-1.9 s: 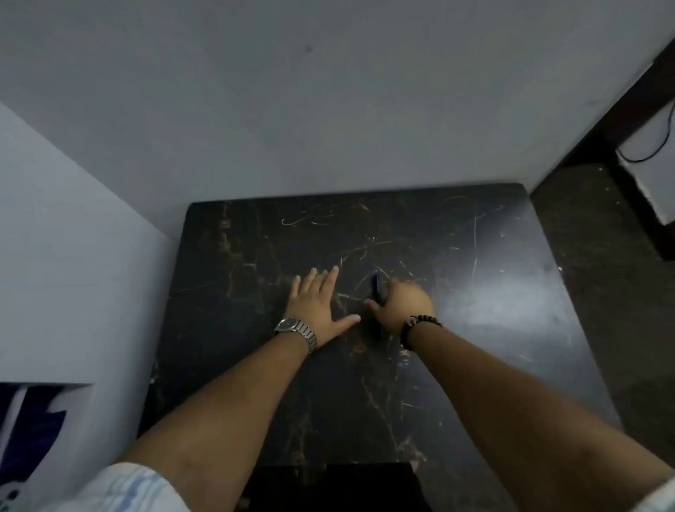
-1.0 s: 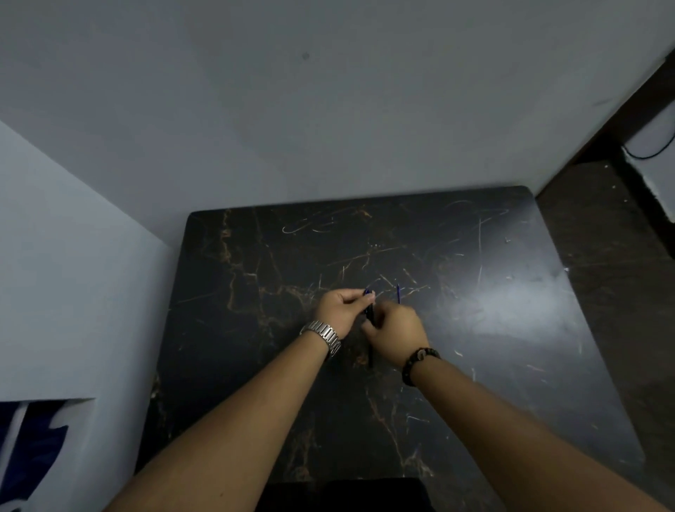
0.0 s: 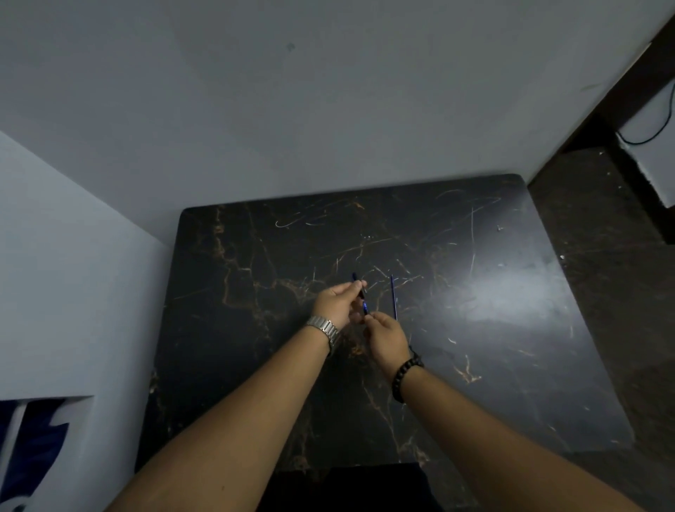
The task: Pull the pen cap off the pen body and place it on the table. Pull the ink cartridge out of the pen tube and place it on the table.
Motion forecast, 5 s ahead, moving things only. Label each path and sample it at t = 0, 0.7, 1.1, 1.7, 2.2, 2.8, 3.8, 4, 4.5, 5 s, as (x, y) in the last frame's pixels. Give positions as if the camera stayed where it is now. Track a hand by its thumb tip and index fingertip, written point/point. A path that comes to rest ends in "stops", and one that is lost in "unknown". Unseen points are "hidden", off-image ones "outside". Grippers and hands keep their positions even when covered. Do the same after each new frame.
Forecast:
black pen barrel: hidden (372, 355) (372, 347) (363, 341) (364, 340) stops
dark blue pen cap: (359, 285) (336, 289) (334, 288) stops
blue-tipped pen grip section: (366, 310) (371, 317) (370, 308) (357, 301) (361, 301) (363, 296) (365, 294) (366, 293) (365, 289) (331, 256)
left hand: (360, 285)/(366, 286) (342, 287)/(336, 292) (333, 278)/(337, 287) (355, 299)/(363, 298) (364, 291)/(365, 289) (359, 291)/(373, 292) (362, 290)/(370, 286) (369, 298)/(368, 292) (365, 294)/(371, 288) (334, 261)/(337, 256)
right hand: (368, 320)/(357, 328) (369, 335)/(369, 325) (370, 327)/(369, 319) (363, 329)/(352, 328) (360, 325)/(355, 323) (362, 322)/(358, 318) (359, 321)/(361, 318) (360, 320)/(363, 316) (362, 324)/(366, 318) (361, 335)/(363, 328)

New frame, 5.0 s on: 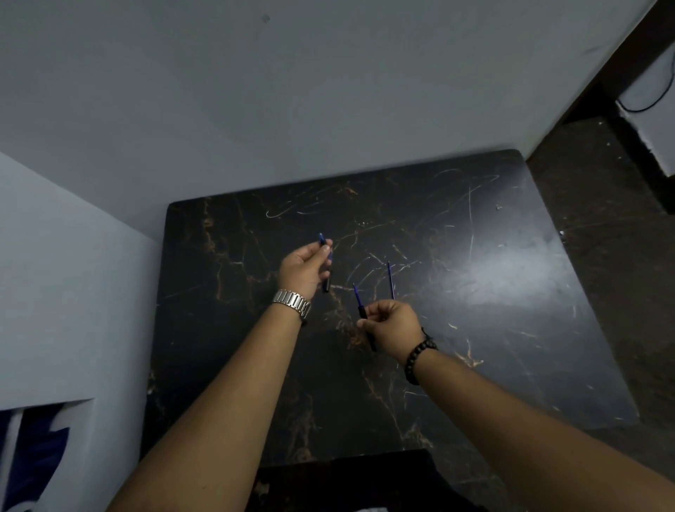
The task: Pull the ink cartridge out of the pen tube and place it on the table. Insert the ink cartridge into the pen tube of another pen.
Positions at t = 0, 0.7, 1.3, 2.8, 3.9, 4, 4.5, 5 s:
black pen barrel: (367, 328) (372, 334) (370, 330) (369, 320) (346, 321) (347, 318) (350, 316) (344, 319)
blue-tipped pen grip section: (324, 246) (323, 300) stops
thin blue ink cartridge: (359, 299) (363, 306) (363, 297) (309, 302) stops
thin blue ink cartridge: (390, 282) (390, 282) (390, 282) (390, 282) (382, 270) (375, 273) (363, 272) (348, 295)
left hand: (327, 251)/(330, 245) (332, 306)/(322, 309) (364, 303)/(363, 302) (369, 343)/(365, 334) (350, 336)/(344, 332) stops
right hand: (359, 325)/(361, 319) (364, 331)/(366, 325) (362, 328)/(365, 321) (363, 317)/(366, 312) (379, 278)/(379, 282) (373, 281)/(373, 281) (359, 290)/(361, 285) (355, 295)/(351, 272)

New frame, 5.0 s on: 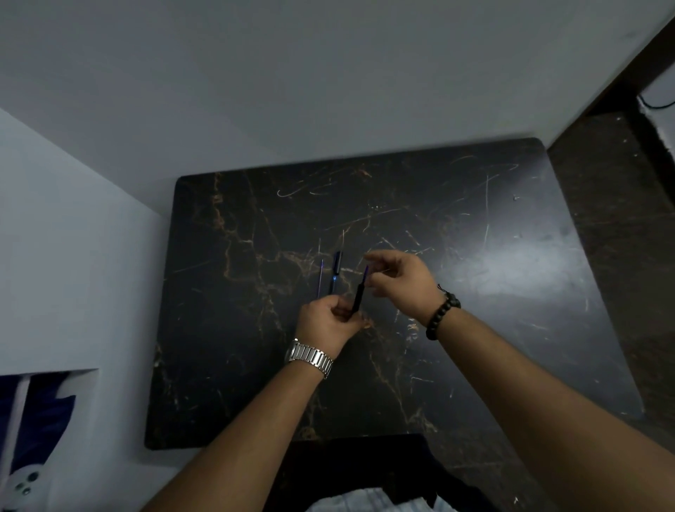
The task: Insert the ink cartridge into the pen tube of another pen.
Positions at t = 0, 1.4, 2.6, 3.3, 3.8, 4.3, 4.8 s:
black pen barrel: (356, 302) (354, 307) (364, 306) (371, 308) (371, 310) (374, 309) (376, 306)
blue-tipped pen grip section: (333, 284) (380, 251) (378, 261) (378, 275) (378, 278) (380, 278) (381, 273)
left hand: (364, 319)/(359, 313) (358, 323)/(352, 319) (367, 322)/(360, 318) (372, 327)/(366, 320) (373, 327)/(369, 321) (377, 326)/(371, 321) (379, 323)/(372, 318)
right hand: (369, 278)/(365, 255) (377, 260)/(378, 257) (377, 269)/(378, 264) (378, 280)/(380, 283) (372, 286)/(384, 287) (374, 289)/(375, 266) (377, 282)/(375, 267)

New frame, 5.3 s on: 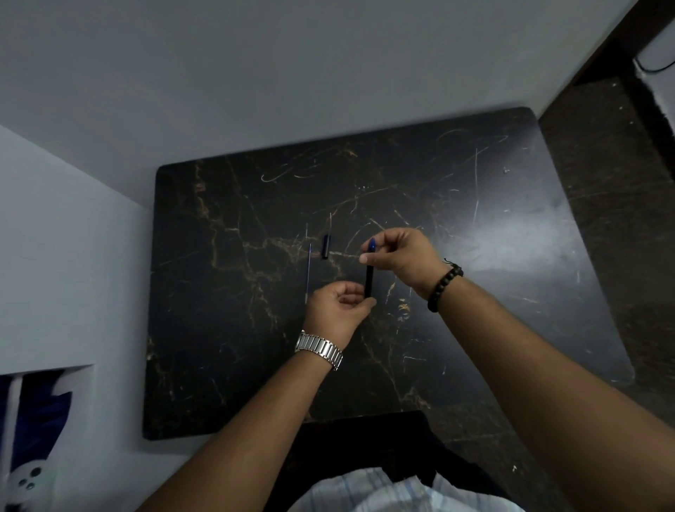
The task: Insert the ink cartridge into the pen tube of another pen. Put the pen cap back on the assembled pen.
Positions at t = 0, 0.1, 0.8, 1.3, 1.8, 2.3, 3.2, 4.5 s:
black pen barrel: (368, 286) (367, 284) (370, 286) (371, 287) (373, 291) (377, 298) (398, 298) (402, 304)
dark blue pen cap: (326, 246) (326, 246) (326, 246) (326, 246) (326, 246) (326, 246) (357, 218) (401, 252)
blue-tipped pen grip section: (371, 252) (369, 249) (371, 248) (371, 248) (373, 252) (376, 256) (388, 257) hidden
left hand: (372, 302)/(364, 293) (371, 299)/(365, 288) (371, 297)/(368, 285) (372, 298)/(372, 286) (374, 301)/(378, 290) (372, 295)/(370, 289) (352, 218)/(351, 219) (372, 257)/(379, 255)
right hand: (363, 259)/(362, 250) (366, 255)/(360, 245) (376, 253)/(364, 247) (374, 255)/(365, 248) (376, 259)/(365, 252) (376, 264)/(374, 257) (388, 262)/(385, 258) (395, 234)/(391, 270)

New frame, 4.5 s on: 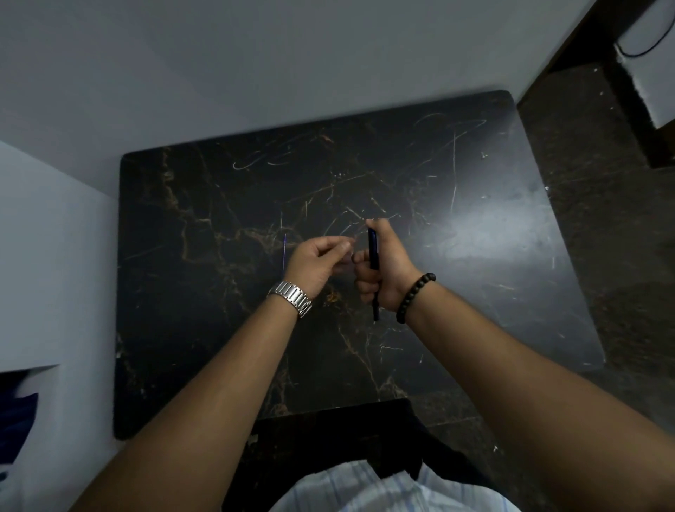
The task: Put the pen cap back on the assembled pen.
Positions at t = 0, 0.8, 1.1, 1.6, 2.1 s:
black pen barrel: (376, 295) (369, 284) (368, 275) hidden hidden
dark blue pen cap: (372, 242) (349, 237) (355, 233) (353, 212) (349, 213)
thin blue ink cartridge: (284, 260) (285, 264) (294, 258) (335, 238) (336, 237)
left hand: (346, 247)/(353, 245) (291, 264)/(282, 271) (304, 257)/(293, 270) (341, 241)/(334, 246) (336, 239)/(333, 249)
right hand: (368, 222)/(363, 260) (351, 258)/(355, 249) (356, 251)/(359, 247) (353, 225)/(358, 225) (349, 231)/(360, 230)

